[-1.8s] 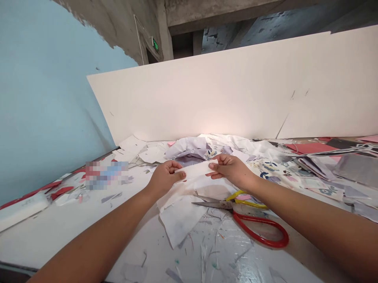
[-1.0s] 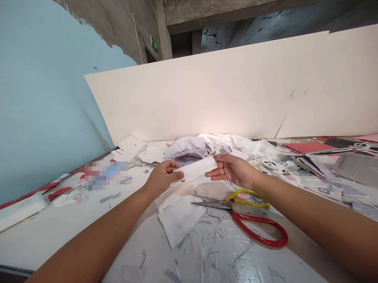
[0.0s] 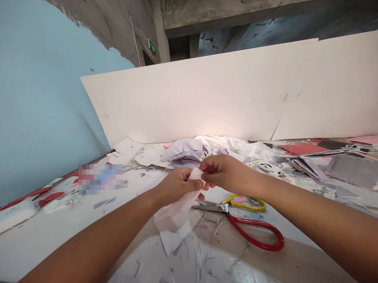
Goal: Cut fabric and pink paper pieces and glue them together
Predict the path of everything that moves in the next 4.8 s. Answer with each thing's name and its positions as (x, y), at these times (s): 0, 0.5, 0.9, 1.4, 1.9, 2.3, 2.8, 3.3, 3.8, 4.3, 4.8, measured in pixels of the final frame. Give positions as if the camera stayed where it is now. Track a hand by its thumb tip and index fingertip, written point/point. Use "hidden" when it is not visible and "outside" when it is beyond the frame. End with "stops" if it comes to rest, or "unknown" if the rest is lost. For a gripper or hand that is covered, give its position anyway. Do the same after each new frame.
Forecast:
folded white fabric piece: (194, 179) (195, 185) (204, 185) (209, 177) (205, 175) stops
left hand: (206, 183)/(206, 187) (206, 184)/(203, 187) (216, 191)/(214, 191) (195, 183)/(193, 185) (190, 179)/(185, 179) (189, 178)/(183, 177) (186, 172)/(181, 172) (185, 172)/(183, 172) (185, 174)/(185, 175) (188, 176)/(185, 177) (183, 174)/(182, 170)
right hand: (206, 178)/(202, 181) (219, 169)/(217, 166) (215, 185)/(212, 184) (222, 168)/(227, 170) (221, 171)/(226, 174) (221, 172)/(227, 175) (221, 172)/(228, 174) (223, 171)/(229, 174) (221, 172)/(229, 175) (224, 170)/(230, 172) (227, 171)/(227, 168)

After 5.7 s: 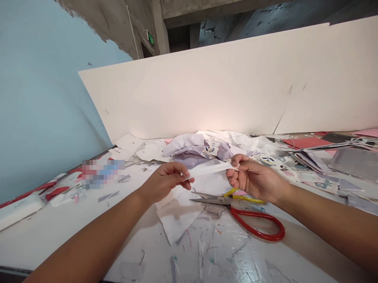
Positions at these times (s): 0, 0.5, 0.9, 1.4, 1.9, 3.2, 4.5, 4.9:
scissors with red and yellow handles: (236, 205) (236, 205) (236, 205) (236, 205) (236, 205) (236, 205) (239, 206) (249, 180)
folded white fabric piece: (210, 170) (214, 173) (210, 176) (209, 173) (209, 168) (207, 172) (197, 180) (190, 169)
left hand: (186, 175)/(186, 175) (188, 183)/(198, 188) (190, 173)/(197, 186) (194, 178)/(194, 179) (193, 173)/(192, 173) (217, 170)/(211, 180) (208, 164)/(207, 176) (198, 156)/(198, 165)
right hand: (235, 168)/(239, 166) (240, 159)/(243, 167) (228, 170)/(243, 172) (228, 165)/(240, 167) (229, 157)/(229, 162) (217, 163)/(216, 167) (260, 217)/(254, 208) (246, 188)/(255, 189)

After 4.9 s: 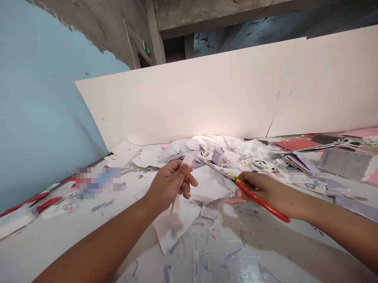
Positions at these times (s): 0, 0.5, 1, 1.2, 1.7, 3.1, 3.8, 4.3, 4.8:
scissors with red and yellow handles: (239, 183) (254, 173) (246, 175) (245, 175) hidden (241, 195) (239, 195) (235, 183) (241, 176)
folded white fabric piece: (182, 175) (212, 186) (218, 191) (218, 189) (190, 178) (193, 180) (194, 180) (214, 194) (213, 198)
left hand: (189, 162)/(190, 171) (216, 185)/(213, 197) (222, 192)/(220, 207) (219, 190)/(217, 203) (197, 169)/(199, 176) (204, 177)/(204, 186) (203, 177)/(203, 186) (220, 192)/(218, 206) (213, 206)/(218, 209)
right hand: (236, 191)/(245, 192) (229, 186)/(237, 187) (224, 185)/(232, 186) (225, 187)/(233, 186) unknown

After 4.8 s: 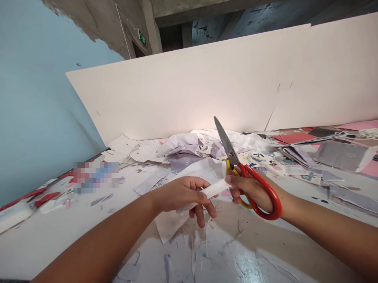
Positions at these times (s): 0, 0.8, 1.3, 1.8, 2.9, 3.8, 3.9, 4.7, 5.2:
scissors with red and yellow handles: (240, 168) (239, 169) (230, 179) (235, 174) (242, 177) (236, 187) stops
folded white fabric piece: (211, 190) (208, 175) (204, 173) (204, 224) (190, 190) (185, 196) (185, 196) (184, 198) (183, 199)
left hand: (211, 198)/(216, 200) (191, 183)/(193, 174) (190, 157)/(193, 163) (221, 189)/(215, 196) (202, 170)/(200, 179) (196, 169)/(197, 174) (197, 169)/(198, 174) stops
right hand: (226, 178)/(236, 193) (227, 175)/(241, 190) (220, 184)/(232, 199) (218, 187)/(226, 196) (230, 197)/(240, 185) (229, 203)/(242, 194) (228, 203)/(242, 195) (228, 200)/(244, 203) (228, 199)/(243, 208)

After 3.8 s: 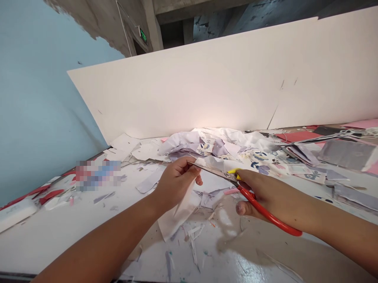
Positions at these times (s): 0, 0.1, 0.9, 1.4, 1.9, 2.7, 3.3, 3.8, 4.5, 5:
scissors with red and yellow handles: (239, 186) (239, 186) (239, 186) (238, 188) (236, 183) (224, 190) stops
folded white fabric piece: (187, 194) (187, 194) (186, 196) (185, 198) (188, 195) (196, 186) (201, 177) (191, 163) (157, 170) (150, 177)
left hand: (198, 167)/(199, 172) (199, 168)/(200, 173) (201, 167)/(200, 174) (202, 167)/(198, 175) (201, 164)/(200, 173) (184, 155)/(201, 167) (199, 171)/(198, 166) (181, 155)/(180, 158) (142, 174)/(146, 170) (136, 182)/(139, 181)
right hand: (232, 202)/(245, 192) (231, 201)/(245, 194) (231, 199)/(246, 202) (230, 197)/(246, 206) (230, 188)/(247, 193) (199, 201)/(199, 193) (207, 190)/(223, 186) (204, 169)/(207, 162) (170, 161)/(172, 155) (161, 161)/(162, 159)

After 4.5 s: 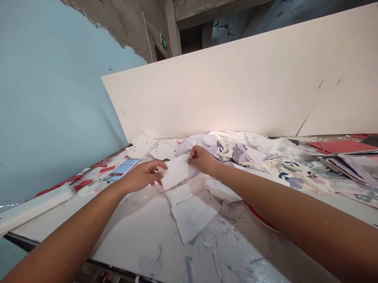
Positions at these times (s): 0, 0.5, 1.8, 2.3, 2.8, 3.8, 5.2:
scissors with red and yellow handles: (258, 215) (258, 215) (258, 215) hidden hidden (261, 196) (289, 182)
folded white fabric piece: (177, 171) (167, 177) (166, 176) (166, 177) (165, 174) (178, 181) (178, 181)
small white fabric piece: (185, 190) (185, 190) (185, 190) (185, 190) (185, 190) (189, 182) (211, 173)
left hand: (164, 173)/(166, 170) (156, 180)/(158, 180) (155, 176)/(155, 174) (154, 176)/(155, 174) (159, 166)/(164, 163) (196, 166)/(191, 162) (222, 177)/(210, 154)
right hand: (190, 163)/(193, 158) (179, 162)/(179, 160) unknown

